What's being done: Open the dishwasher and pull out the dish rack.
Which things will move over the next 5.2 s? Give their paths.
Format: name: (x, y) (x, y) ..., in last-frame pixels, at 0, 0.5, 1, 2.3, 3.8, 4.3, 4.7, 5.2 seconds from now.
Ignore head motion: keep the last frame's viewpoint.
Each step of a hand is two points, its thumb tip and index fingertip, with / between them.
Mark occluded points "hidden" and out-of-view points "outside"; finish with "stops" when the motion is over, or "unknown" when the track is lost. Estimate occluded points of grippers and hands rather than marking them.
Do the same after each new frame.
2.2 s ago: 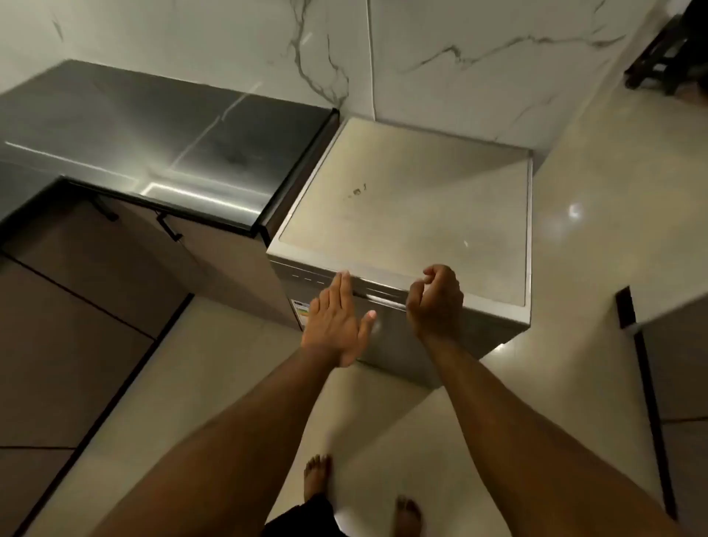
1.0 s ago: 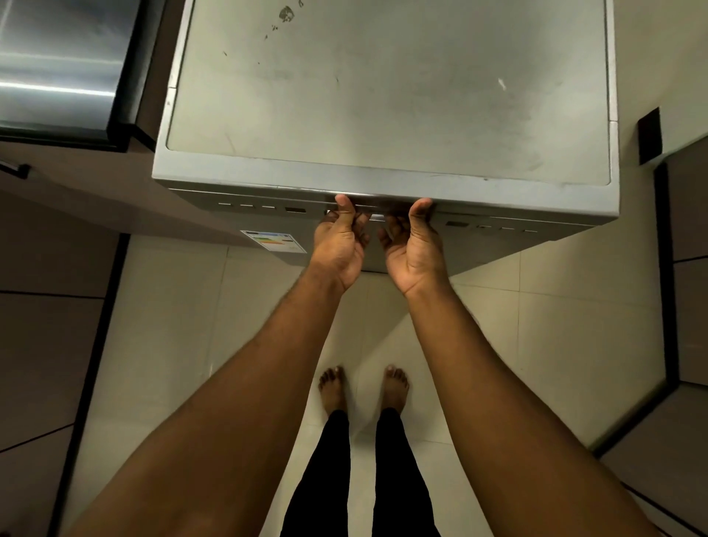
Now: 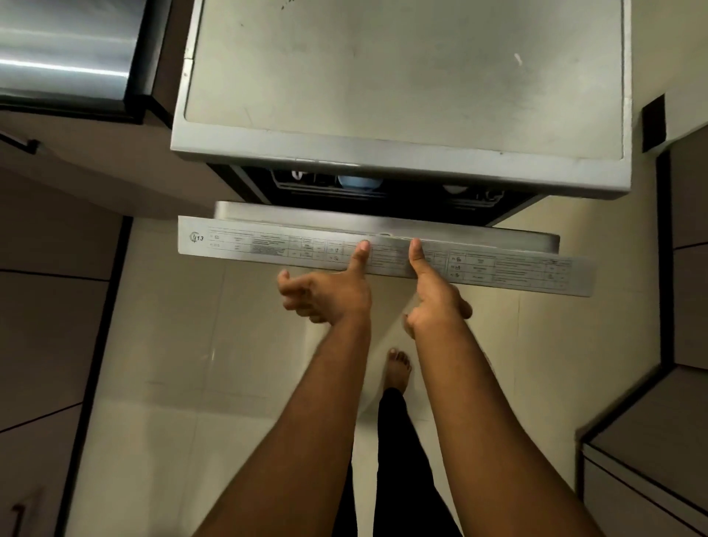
silver dishwasher door: (385, 246) (379, 282) (372, 318) (362, 354) (358, 352) (360, 344) (363, 324) (363, 324)
left hand: (369, 240)/(294, 267) (364, 307)/(348, 292) (368, 380)/(346, 354) (339, 459)/(339, 438) (334, 442)/(340, 420) (340, 451)/(342, 427) (341, 432)/(332, 410) (347, 383)/(335, 360)
right hand: (412, 239)/(446, 293) (393, 305)/(431, 295) (389, 377)/(403, 363) (380, 472)/(381, 442) (371, 447)/(373, 422) (372, 448)/(377, 424) (375, 436)/(384, 410) (385, 379)/(399, 354)

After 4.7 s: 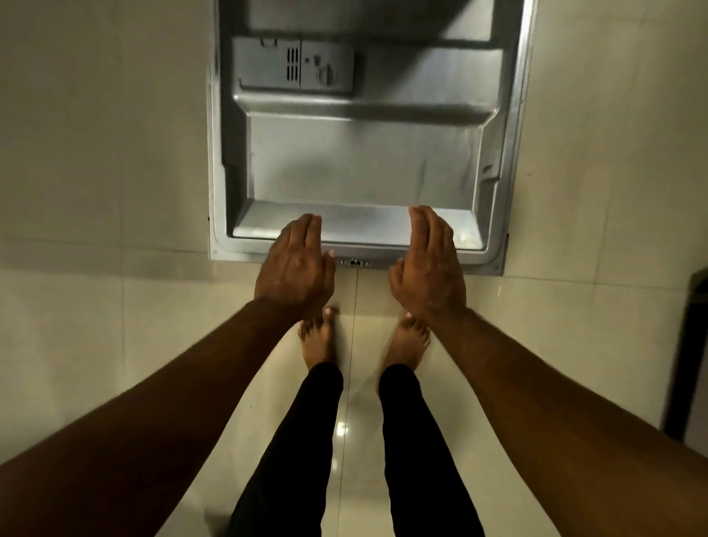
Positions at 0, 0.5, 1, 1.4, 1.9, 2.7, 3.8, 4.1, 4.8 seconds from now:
wire dish rack with plates and cutlery: outside outside outside outside outside outside outside outside (371, 20)
left hand: (332, 248)/(313, 217) (333, 89)/(301, 57) outside outside outside outside (309, 121)/(302, 62) (304, 159)/(302, 102) (301, 215)/(301, 160)
right hand: (399, 260)/(417, 209) (425, 106)/(463, 24) outside outside outside outside (423, 126)/(439, 78) (419, 161)/(435, 120) (414, 212)/(430, 173)

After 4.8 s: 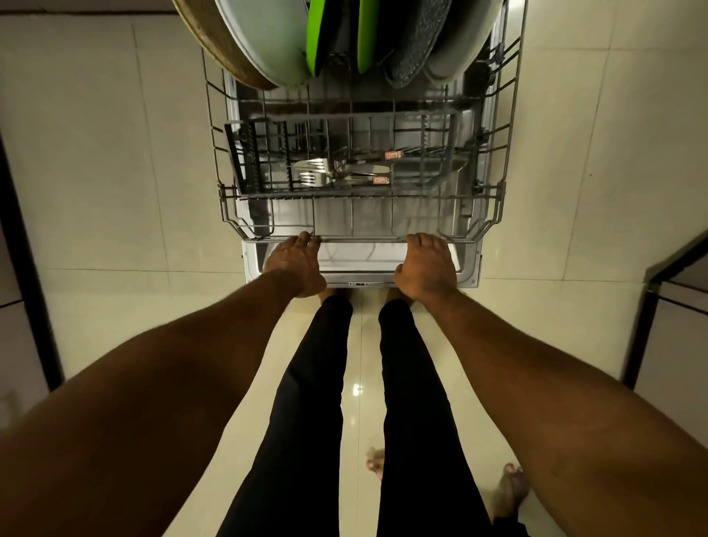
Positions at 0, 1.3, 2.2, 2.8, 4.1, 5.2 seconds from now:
wire dish rack with plates and cutlery: (361, 111) (360, 150) stops
left hand: (318, 277)/(314, 230) outside outside outside (274, 134)/(244, 15) (298, 319)/(273, 231)
right hand: (399, 267)/(411, 234) outside outside outside (457, 129)/(511, 4) (455, 306)/(494, 229)

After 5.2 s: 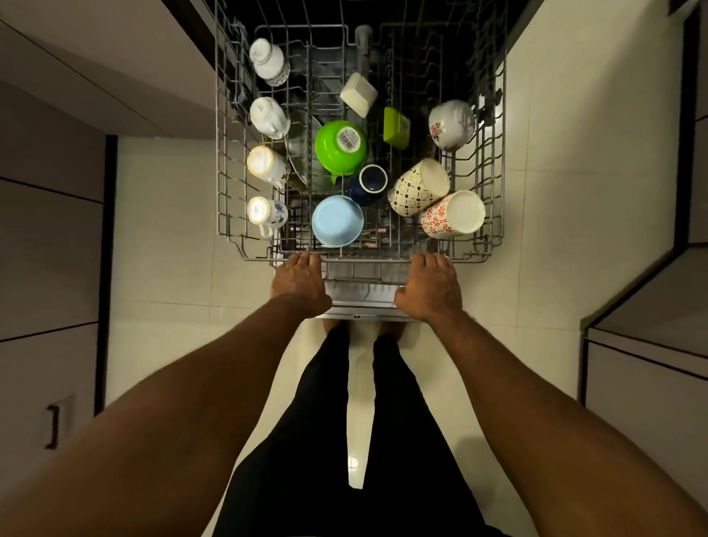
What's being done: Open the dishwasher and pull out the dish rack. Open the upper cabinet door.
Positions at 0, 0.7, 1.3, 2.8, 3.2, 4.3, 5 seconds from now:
left hand: (324, 296)/(315, 256) (328, 305)/(317, 256) (343, 271)/(322, 230) outside unknown
right hand: (396, 290)/(414, 258) (401, 294)/(416, 261) (403, 260)/(419, 209) outside outside unknown

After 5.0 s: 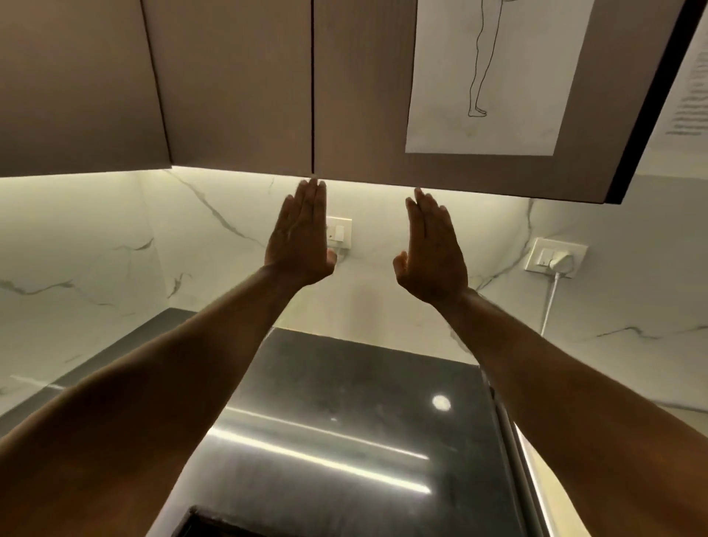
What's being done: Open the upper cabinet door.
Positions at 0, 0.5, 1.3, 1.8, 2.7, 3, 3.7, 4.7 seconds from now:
brown cabinet door with paper drawing: (487, 83) (487, 83) (459, 89) (484, 71) outside outside outside hidden
left hand: (329, 250)/(317, 184) (344, 151)/(340, 108) (335, 155)/(328, 107) (295, 167)/(339, 115) unknown
right hand: (407, 251)/(414, 201) (424, 150)/(419, 121) (431, 153)/(427, 118) (460, 165)/(467, 111) unknown

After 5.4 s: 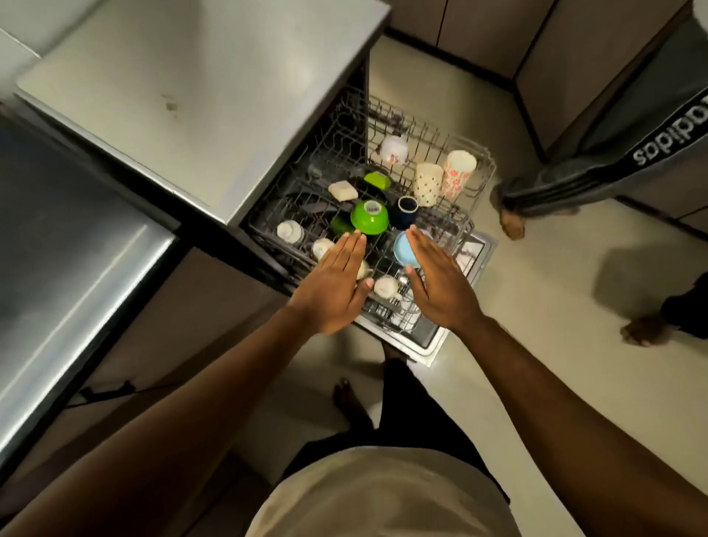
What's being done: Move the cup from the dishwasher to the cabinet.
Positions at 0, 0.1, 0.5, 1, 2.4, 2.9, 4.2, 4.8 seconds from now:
white cup with colorful flowers: (363, 270) (363, 270) (363, 270) (362, 265) (345, 252) (186, 397) hidden hidden
white cup with dark blue motif: (386, 288) (386, 288) (386, 288) (385, 288) (410, 255) (276, 351) hidden hidden
left hand: (370, 277)/(360, 237) (369, 276)/(358, 239) (363, 269)/(350, 246) (364, 277)/(355, 254) (355, 252)/(335, 241) (187, 382)/(177, 371) unknown
right hand: (409, 267)/(411, 230) (412, 277)/(407, 242) (410, 289)/(398, 263) (396, 301)/(379, 276) (398, 242)/(391, 243) (254, 309)/(253, 330) unknown

